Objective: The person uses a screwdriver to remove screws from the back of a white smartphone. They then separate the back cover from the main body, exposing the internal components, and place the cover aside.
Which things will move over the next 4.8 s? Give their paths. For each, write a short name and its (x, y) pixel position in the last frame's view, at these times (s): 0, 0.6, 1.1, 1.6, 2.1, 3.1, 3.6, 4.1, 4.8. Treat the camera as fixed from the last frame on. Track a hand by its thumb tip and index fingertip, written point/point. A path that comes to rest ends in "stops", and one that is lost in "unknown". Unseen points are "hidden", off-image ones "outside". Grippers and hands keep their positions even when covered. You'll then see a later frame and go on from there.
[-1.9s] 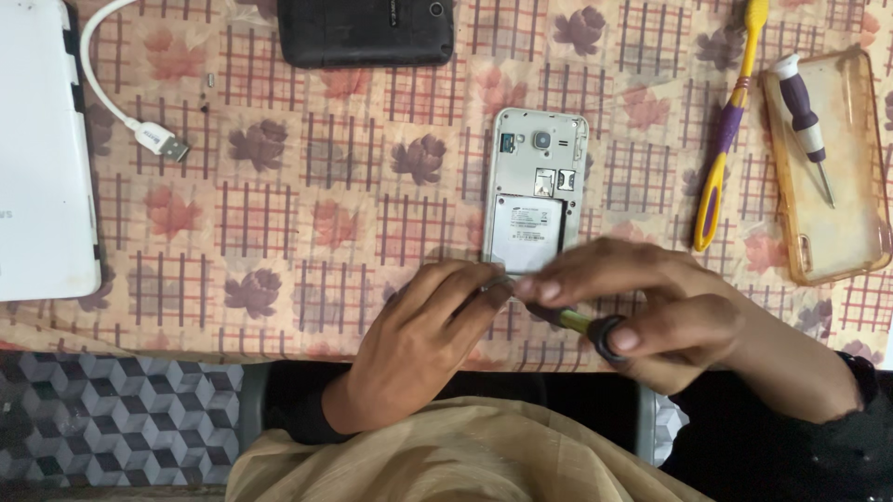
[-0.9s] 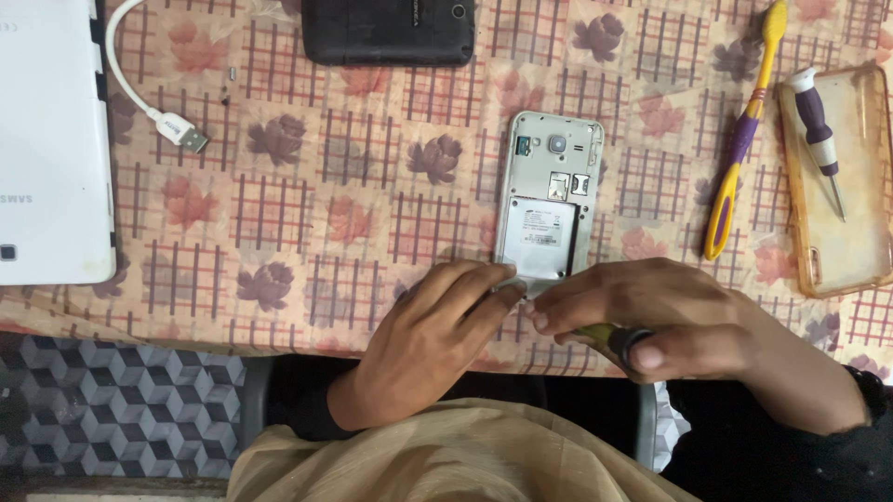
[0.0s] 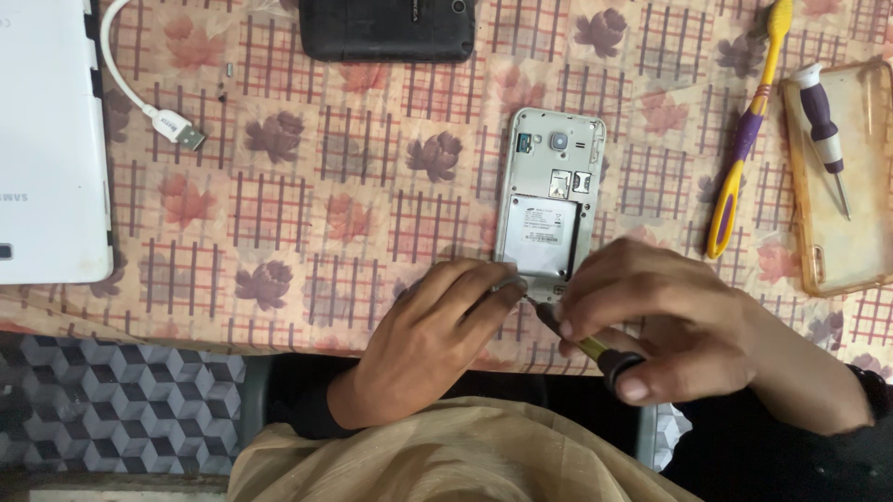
green and black screwdriver: (585, 343) (579, 336) (589, 340) (595, 345) (590, 344) (589, 344) (591, 349) (596, 356) (609, 356)
left hand: (487, 319)/(509, 284) (484, 320)/(508, 286) (486, 321)/(508, 286) (485, 319)/(509, 287) (486, 321)/(507, 287) (487, 323)/(506, 288) (489, 323)/(505, 290) (487, 325)/(505, 292) (501, 338)/(503, 290)
right hand: (629, 391)/(618, 374) (611, 372)/(596, 347) (626, 370)/(590, 345) (638, 381)/(609, 356) (629, 387)/(611, 369) (626, 377)/(597, 365) (618, 383)/(609, 366) (621, 395)/(624, 376) (614, 376)/(627, 370)

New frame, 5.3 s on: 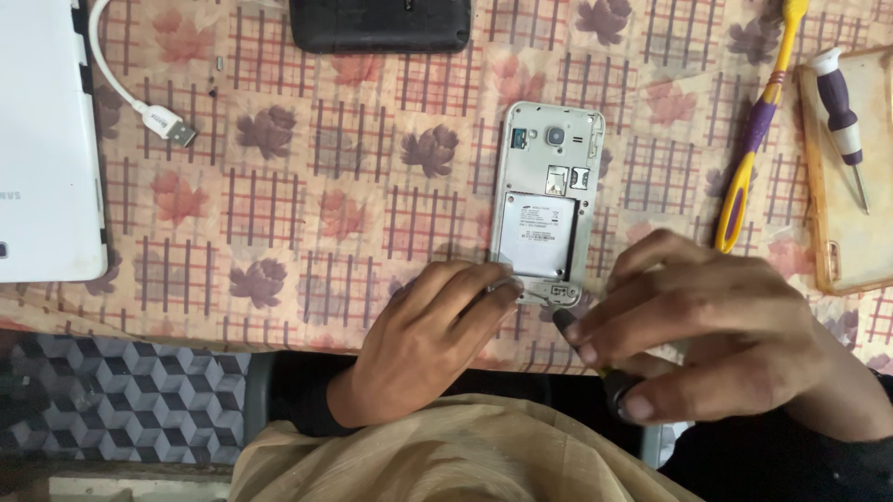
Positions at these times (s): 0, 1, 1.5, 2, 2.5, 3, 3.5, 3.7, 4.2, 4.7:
green and black screwdriver: (596, 361) (616, 338) (605, 364) (611, 358) (619, 368) (615, 374) (644, 385) (620, 359) (612, 350) (617, 350)
left hand: (507, 338)/(507, 288) (514, 353)/(508, 286) (512, 341)/(509, 290) (516, 356)/(508, 288) (489, 317)/(507, 286) (487, 316)/(507, 287) (522, 356)/(507, 294) (483, 294)/(483, 277) (456, 270)/(443, 236) (458, 271)/(443, 235)
right hand: (624, 413)/(634, 409) (612, 361)/(620, 353) (612, 412)/(635, 395) (633, 390)/(641, 380) (636, 410)/(630, 393) (652, 417)/(625, 393) (740, 423)/(701, 406) (677, 387)/(650, 382) (661, 382)/(645, 371) (681, 362)/(631, 364)

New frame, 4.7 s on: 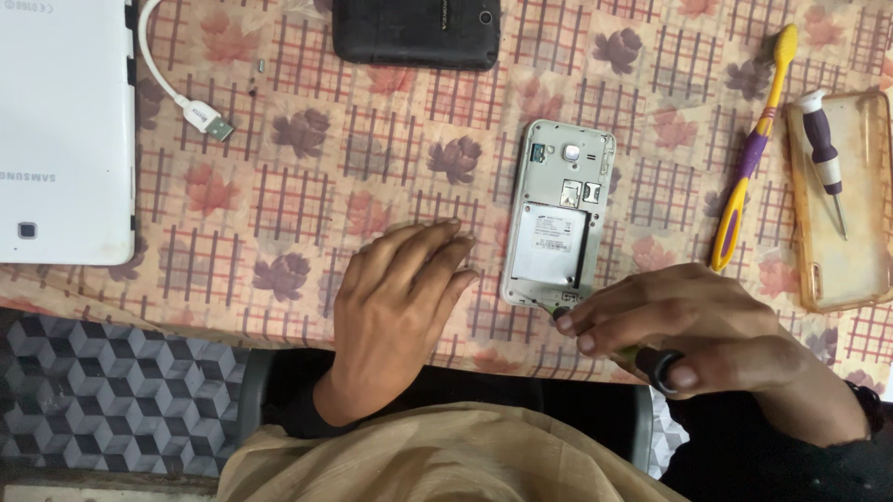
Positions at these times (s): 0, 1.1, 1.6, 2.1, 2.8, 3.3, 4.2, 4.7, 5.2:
green and black screwdriver: (624, 353) (595, 342) (596, 345) (613, 311) (574, 320) (585, 316) (598, 328) (582, 340) (600, 339)
left hand: (472, 277)/(460, 243) (474, 281)/(459, 248) (474, 281)/(461, 248) (477, 280)/(463, 250) (473, 282)/(465, 254) (455, 279)/(465, 253) (461, 281)/(464, 258) stops
right hand: (683, 362)/(636, 366) (652, 373)/(579, 325) (648, 373)/(588, 333) (636, 348)/(595, 295) (552, 345)/(607, 324) (568, 337)/(620, 323) (578, 364)/(629, 342) (550, 364)/(603, 347) (652, 353)/(571, 331)

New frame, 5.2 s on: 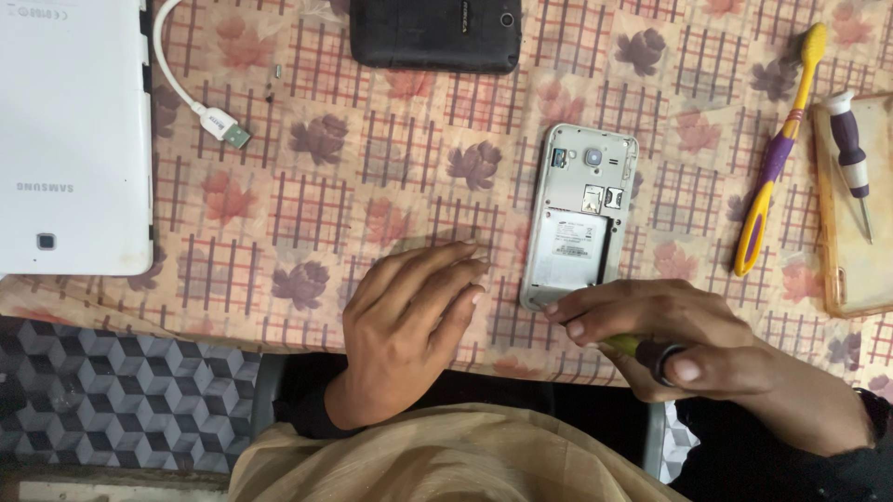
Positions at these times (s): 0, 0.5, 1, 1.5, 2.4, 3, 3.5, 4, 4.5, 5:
green and black screwdriver: (618, 343) (615, 347) (608, 337) (613, 345) (659, 369) (651, 344) (630, 344) (687, 338) (650, 332) (653, 337)
left hand: (476, 284)/(474, 264) (482, 291)/(478, 263) (485, 291)/(478, 262) (475, 289)/(478, 266) (509, 341)/(506, 294) (479, 282)/(471, 259) stops
right hand: (673, 358)/(587, 334) (668, 358)/(591, 336) (662, 360)/(592, 329) (675, 366)/(578, 331) (747, 383)/(599, 347) (620, 362)/(673, 332) (589, 353)/(630, 341) (676, 343)/(665, 323) (619, 341)/(666, 320) (688, 380)/(702, 362)

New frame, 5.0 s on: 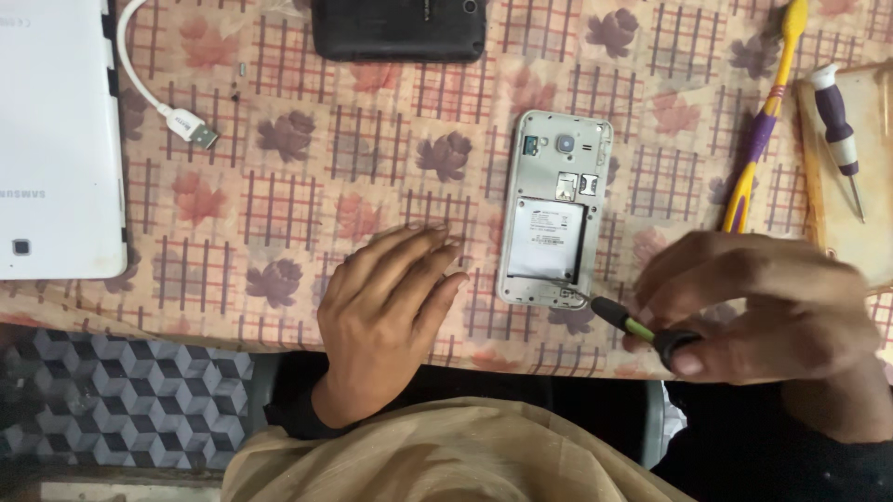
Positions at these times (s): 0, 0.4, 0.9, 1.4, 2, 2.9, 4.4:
green and black screwdriver: (633, 326) (646, 321) (627, 334) (673, 340) (652, 335) (655, 337) (762, 268)
left hand: (458, 275)/(448, 247) (533, 319)/(541, 294) (545, 309)/(558, 290) (541, 311)/(555, 291) (538, 312)/(552, 292) (540, 311)/(550, 289) (566, 326)/(562, 300)
right hand: (671, 370)/(681, 352) (676, 353)/(689, 349) (659, 380)/(670, 363) (685, 361)/(700, 357) (666, 360)/(680, 340) (693, 385)/(673, 346) (746, 240)/(782, 265)

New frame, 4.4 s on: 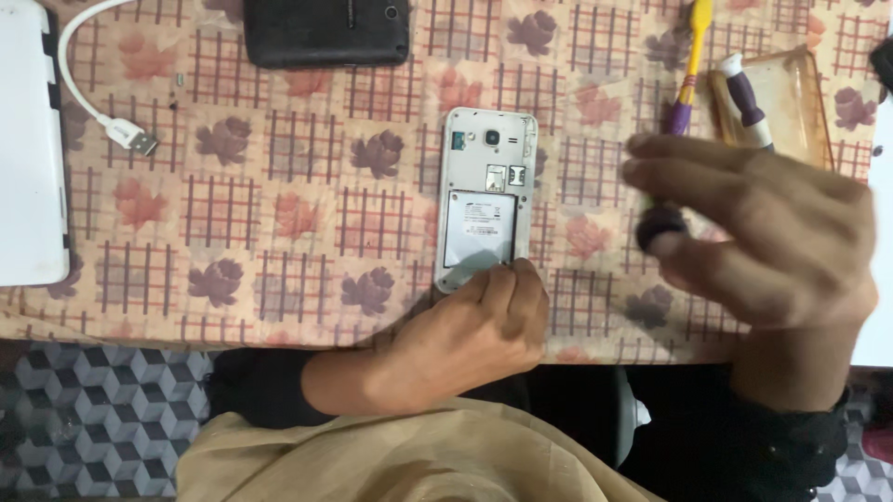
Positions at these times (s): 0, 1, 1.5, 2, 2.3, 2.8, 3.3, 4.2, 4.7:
white smartphone with open back: (486, 204) (489, 202) (489, 202) (489, 202) (494, 199) (487, 198) (488, 202) (509, 237) (509, 231)
green and black screwdriver: (659, 223) (624, 271) (526, 298) (585, 310) (657, 300) (642, 302) (646, 292) (616, 147) (594, 172)
left hand: (511, 306)/(505, 281) (389, 234)/(403, 237) (336, 246)/(353, 222) (418, 282)/(415, 273) (448, 306)/(436, 303) (447, 309)/(431, 313) (453, 300)/(438, 299) (468, 329)/(490, 305) (482, 327)/(491, 299)
right hand: (649, 202)/(667, 215) (600, 280)/(653, 267) (532, 330)/(538, 282) (598, 342)/(595, 302) (616, 311)/(623, 272) (610, 310)/(615, 272) (604, 298)/(622, 262) (601, 168)/(677, 123) (591, 188)/(668, 145)

